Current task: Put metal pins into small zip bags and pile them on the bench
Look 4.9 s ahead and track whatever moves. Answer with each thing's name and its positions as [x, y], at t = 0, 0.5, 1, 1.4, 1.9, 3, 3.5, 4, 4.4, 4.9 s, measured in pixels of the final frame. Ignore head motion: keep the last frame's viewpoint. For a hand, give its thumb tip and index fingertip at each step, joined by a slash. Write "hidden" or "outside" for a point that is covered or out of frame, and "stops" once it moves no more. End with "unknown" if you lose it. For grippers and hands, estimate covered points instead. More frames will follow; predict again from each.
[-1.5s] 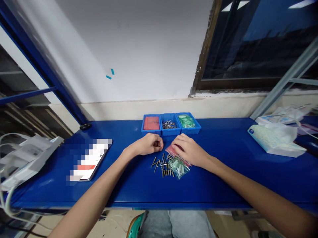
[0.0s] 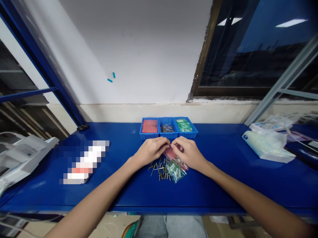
single metal pin: [169, 143] [169, 142] [168, 141] [171, 145] [171, 141] [171, 141] [168, 139] [173, 129] hidden hidden
pink zip bag: [171, 154] [171, 154] [171, 154] [171, 154] [171, 154] [171, 154] [171, 154] [171, 154] [171, 154] [180, 154]
left hand: [168, 147]/[170, 147] [166, 143]/[168, 142] [168, 143]/[168, 138] [168, 146]/[170, 144] [169, 144]/[173, 144] [168, 142]/[171, 140] [166, 143]/[167, 131] [162, 142]/[165, 141] [169, 151]/[168, 150] [167, 149]/[167, 150]
right hand: [172, 145]/[172, 150] [171, 146]/[170, 146] [171, 146]/[170, 150] [173, 147]/[173, 152] [173, 145]/[171, 144] [173, 144]/[171, 143] [175, 140]/[172, 142] [175, 133]/[171, 128] [178, 148]/[178, 142] [180, 144]/[176, 143]

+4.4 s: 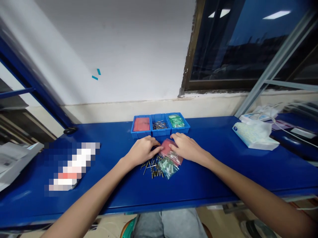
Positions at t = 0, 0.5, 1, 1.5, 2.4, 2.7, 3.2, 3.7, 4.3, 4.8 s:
pink zip bag: [171, 151] [171, 150] [170, 148] [171, 147] [160, 135] [161, 135] [166, 134] [162, 139] [165, 133] [163, 135]
left hand: [162, 148]/[161, 147] [160, 146]/[159, 147] [159, 143]/[160, 145] [154, 143]/[166, 135] [151, 134]/[157, 133] [154, 136]/[157, 131] [152, 138]/[162, 128] [157, 143]/[163, 134] [163, 147]/[165, 141] [161, 138]/[156, 124]
right hand: [171, 144]/[170, 138] [172, 139]/[169, 139] [172, 137]/[167, 136] [170, 133]/[168, 131] [167, 134]/[165, 133] [164, 139]/[163, 137] [169, 130]/[171, 137] [170, 132]/[166, 139] [170, 131]/[172, 122] [168, 136]/[168, 124]

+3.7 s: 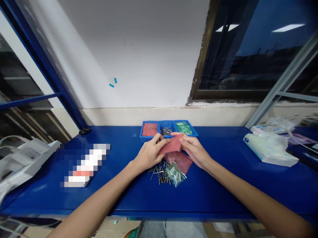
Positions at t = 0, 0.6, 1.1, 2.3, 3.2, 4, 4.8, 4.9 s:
pink zip bag: [171, 145] [174, 140] [172, 141] [173, 139] [158, 126] [150, 128] stops
left hand: [166, 148]/[172, 140] [171, 154]/[174, 147] [169, 144]/[165, 130] [157, 138]/[153, 135] [144, 126]/[145, 121] [146, 131]/[147, 128] [164, 149]/[163, 150] [164, 149]/[164, 148]
right hand: [180, 138]/[175, 145] [179, 138]/[181, 129] [177, 143]/[177, 131] [177, 141]/[179, 132] [161, 127]/[160, 122] [152, 128]/[153, 129] [169, 166]/[169, 162] [171, 175]/[171, 166]

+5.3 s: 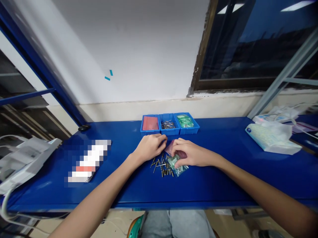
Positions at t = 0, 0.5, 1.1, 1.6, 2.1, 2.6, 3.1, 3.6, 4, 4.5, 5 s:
green zip bag: [178, 165] [177, 155] [178, 143] [174, 136] [173, 136] [172, 134] [174, 138] [184, 120] [185, 120] stops
left hand: [165, 141]/[166, 141] [165, 141]/[166, 142] [170, 144]/[173, 136] [168, 138]/[165, 142] [173, 146]/[172, 133] [168, 140]/[171, 136] [170, 142]/[172, 133] [179, 129]/[183, 122] [181, 115]/[180, 117] [180, 116]/[182, 114] [154, 134]/[156, 132]
right hand: [173, 168]/[174, 159] [173, 157]/[175, 151] [176, 138]/[178, 137] [177, 131]/[174, 139] [174, 136]/[176, 143] [178, 136]/[174, 138] [177, 137]/[176, 132] [183, 119]/[184, 117] [185, 115]/[183, 112] [183, 115]/[182, 115] [181, 113]/[178, 113]

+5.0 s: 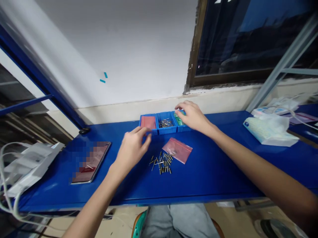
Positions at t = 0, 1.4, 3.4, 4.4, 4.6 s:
left hand: [151, 133]/[153, 131] [164, 164]/[166, 155] unknown
right hand: [177, 111]/[175, 111] [167, 165]/[165, 153] [169, 151]/[169, 151] [175, 138]/[169, 139] [172, 137]/[171, 137]

